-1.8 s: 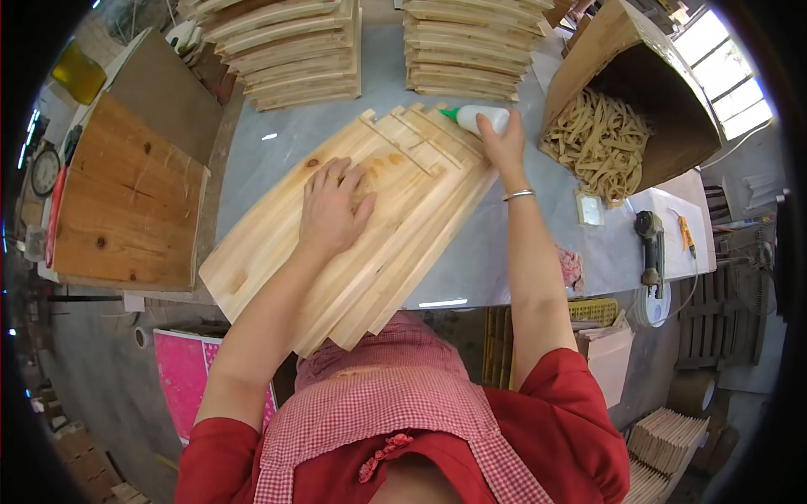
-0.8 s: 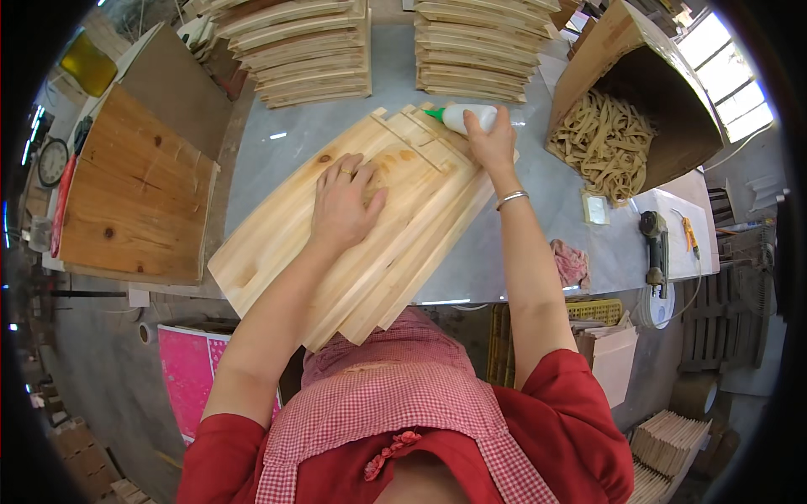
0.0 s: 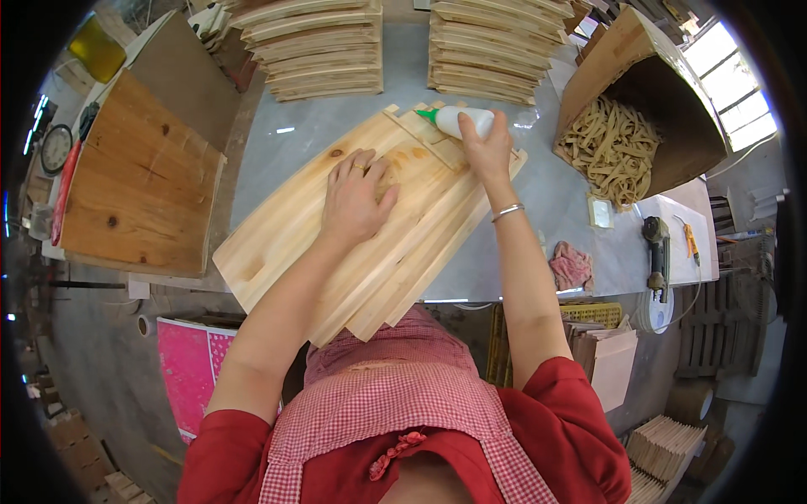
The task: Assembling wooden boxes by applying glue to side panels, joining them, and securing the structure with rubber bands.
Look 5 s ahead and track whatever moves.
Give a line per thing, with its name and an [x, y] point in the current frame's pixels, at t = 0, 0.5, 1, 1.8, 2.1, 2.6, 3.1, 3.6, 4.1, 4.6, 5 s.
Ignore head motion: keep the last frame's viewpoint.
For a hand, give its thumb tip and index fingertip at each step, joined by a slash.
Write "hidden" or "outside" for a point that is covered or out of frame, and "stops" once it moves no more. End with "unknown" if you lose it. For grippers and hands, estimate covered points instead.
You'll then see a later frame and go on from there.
white glue bottle with green nozzle: [459, 121] [519, 170] [428, 121] [510, 202] [505, 200] [444, 271] [355, 349] [444, 280] [524, 197] [493, 236] [422, 313]
left hand: [392, 189]/[383, 162] [394, 188]/[384, 161] [394, 188]/[384, 162] [364, 197]/[358, 167] [350, 204]/[348, 174] [357, 197]/[352, 166] [362, 195]/[358, 164] [353, 198]/[349, 169] [345, 202]/[344, 173] [349, 200]/[346, 170] [353, 199]/[348, 170]
right hand: [460, 118]/[483, 114] [519, 166]/[539, 156] [426, 116]/[451, 109] [527, 201]/[524, 208] [516, 199]/[524, 204] [452, 270]/[467, 263] [358, 352]/[371, 327] [458, 283]/[466, 271] [537, 199]/[535, 206] [506, 235]/[512, 236] [429, 314]/[445, 298]

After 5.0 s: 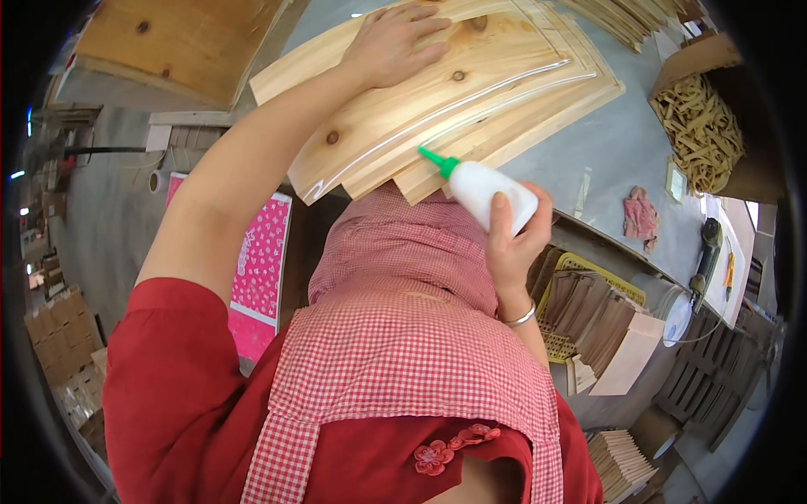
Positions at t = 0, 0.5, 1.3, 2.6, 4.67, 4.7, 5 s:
white glue bottle with green nozzle: [487, 194] [442, 210] [628, 130] [486, 233] [655, 126] [653, 128] [628, 154]
knotty curved wooden panel: [410, 82] [410, 82] [410, 82] [410, 82] [394, 63] stops
curved wooden panel: [460, 122] [460, 122] [460, 122] [460, 122] [474, 96] [474, 96] [466, 96]
curved wooden panel: [492, 140] [492, 140] [492, 140] [492, 140] [516, 114] [516, 114] [510, 117]
left hand: [439, 50]/[439, 24] [440, 50]/[438, 23] [427, 52]/[432, 25] [436, 50]/[435, 21] [353, 158]/[402, 157] [353, 158]/[402, 157] [357, 153]/[408, 153]
right hand: [497, 196]/[517, 187] [447, 215]/[473, 196] [639, 133]/[634, 143] [493, 236]/[518, 220] [662, 125]/[674, 138] [662, 126]/[674, 139] [637, 153]/[650, 157]

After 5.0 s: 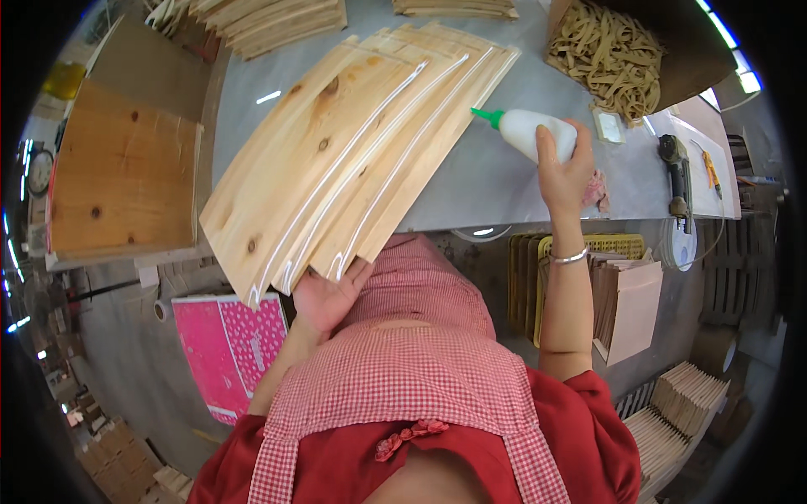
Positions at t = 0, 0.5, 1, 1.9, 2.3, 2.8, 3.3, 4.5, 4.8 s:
white glue bottle with green nozzle: [532, 134] [446, 263] [441, 265] [616, 165] [624, 172] stops
knotty curved wooden panel: [300, 151] [298, 155] [299, 157] [309, 147] [310, 146] [222, 151] [181, 181] [237, 170] [222, 200]
curved wooden panel: [359, 164] [356, 168] [356, 169] [373, 165] [375, 162] [363, 117] [355, 72] hidden hidden
curved wooden panel: [391, 173] [384, 180] [383, 183] [401, 175] [387, 186] [387, 186] [387, 186] [387, 186] [340, 161]
curved wooden panel: [419, 174] [420, 174] [420, 175] [434, 169] stops
left hand: [298, 249]/[340, 230] [306, 240]/[351, 222] [308, 241]/[351, 222] [273, 257]/[303, 236] [223, 235]/[246, 219] [192, 290]/[199, 248] [187, 341]/[184, 307] [210, 316]/[218, 270] [198, 346]/[203, 304]
right hand: [540, 128]/[558, 122] [452, 265]/[471, 236] [449, 269]/[468, 240] [619, 174]/[635, 183] [554, 179]/[569, 164] [275, 248]/[260, 191] [496, 168]/[487, 139] [348, 194]/[361, 119] [306, 226]/[293, 192]

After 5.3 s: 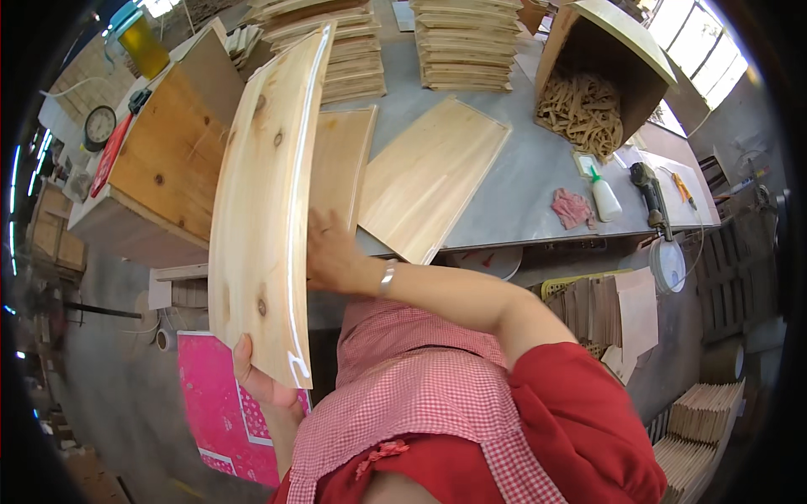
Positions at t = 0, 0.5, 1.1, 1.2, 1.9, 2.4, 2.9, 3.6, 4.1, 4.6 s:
knotty curved wooden panel: [265, 202] [295, 195] [311, 190] [318, 181] [365, 178] [358, 179] [364, 175] [368, 176] [360, 177] [362, 183]
curved wooden panel: [338, 170] [309, 179] stops
curved wooden panel: [431, 176] [469, 185] [456, 191] [453, 190] [450, 193] [445, 205] stops
small thin plywood square: hidden hidden hidden hidden hidden hidden hidden [666, 283] [464, 83] [442, 90]
left hand: [236, 341]/[250, 302] [260, 319]/[272, 284] [318, 277]/[294, 254] [335, 272]/[312, 251] [384, 270]/[377, 253] [370, 276]/[369, 270] [363, 263]/[357, 254] [372, 264]/[363, 251] [379, 277]/[373, 265] [380, 281]/[373, 270]
right hand: [307, 280]/[297, 232] [489, 286]/[479, 243] [458, 277]/[435, 247] [454, 275]/[432, 245] [451, 278]/[431, 248] [451, 283]/[440, 249] [575, 213]/[590, 211] [681, 294]/[681, 293] [490, 80]/[490, 80] [457, 82]/[460, 85]

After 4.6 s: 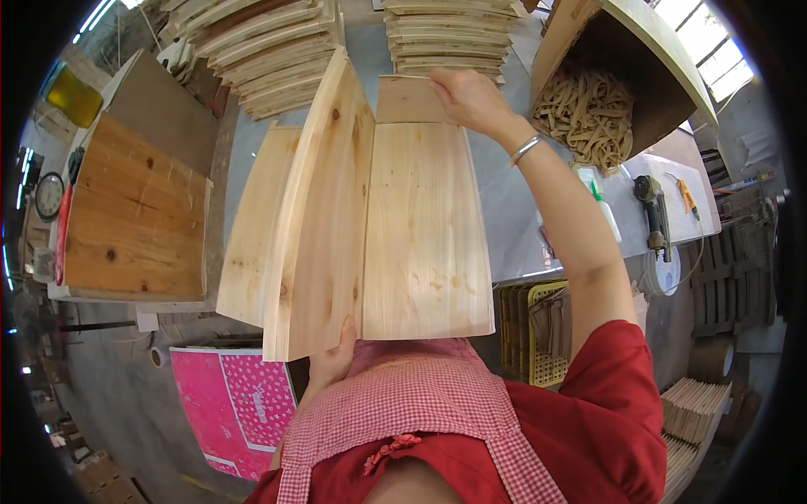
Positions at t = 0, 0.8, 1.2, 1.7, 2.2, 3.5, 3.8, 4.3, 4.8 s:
knotty curved wooden panel: [324, 214] [337, 212] [332, 213] [328, 208] [332, 197] [336, 235] [343, 230] [349, 225] [356, 218]
curved wooden panel: [662, 48] [662, 48] [662, 48] [662, 48] [658, 39] [538, 221] [519, 224] [506, 232] [489, 228]
small thin plywood square: [414, 100] [406, 93] [403, 93] [398, 92] [422, 90] [416, 91] [420, 87] [422, 86] [422, 81]
left hand: [350, 324]/[342, 310] [354, 330]/[347, 314] [360, 336]/[351, 315] [356, 336]/[343, 316] [335, 347]/[317, 308] [378, 47]/[365, 42] [383, 57]/[380, 46] [382, 60]/[378, 56] [381, 61]/[376, 61]
right hand: [433, 86]/[438, 88] [413, 81]/[423, 73] [411, 79]/[420, 72] [407, 80]/[413, 72] [633, 35]/[628, 40] [538, 296]/[549, 278] [520, 305]/[531, 286] [511, 317]/[523, 295] [507, 323]/[517, 302]

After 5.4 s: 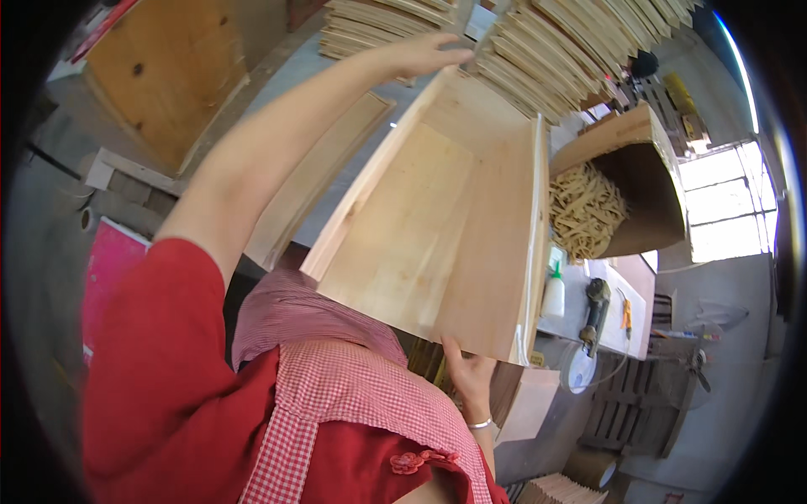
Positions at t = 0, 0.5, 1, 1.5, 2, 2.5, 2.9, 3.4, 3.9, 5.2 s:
knotty curved wooden panel: [376, 176] [376, 176] [376, 176] [376, 176] [376, 176] [353, 192] [322, 270] [323, 265] [324, 274] [319, 282]
curved wooden panel: [498, 246] [415, 384] [415, 384] [415, 384] [415, 384] [415, 384] [415, 384] hidden hidden hidden
curved wooden panel: [315, 176] [284, 163] [223, 69] [562, 175] [494, 170] [466, 177] [458, 180] [479, 213] [471, 222] [469, 211]
left hand: [470, 54]/[455, 42] [228, 222]/[252, 224] [224, 202]/[218, 151] [490, 287]/[510, 259] [349, 283]/[349, 196] [335, 267]/[351, 211] [329, 262]/[345, 213] [311, 246]/[328, 198] [308, 253]/[324, 207] [300, 267]/[312, 211]
right hand: [447, 337]/[466, 318] [572, 321]/[586, 300] [557, 401]/[628, 372] [563, 335]/[572, 285] [515, 307]/[510, 260] [495, 304]/[487, 257] [481, 303]/[477, 264] [459, 292]/[469, 283] [452, 324]/[485, 293] [508, 276]/[516, 272]

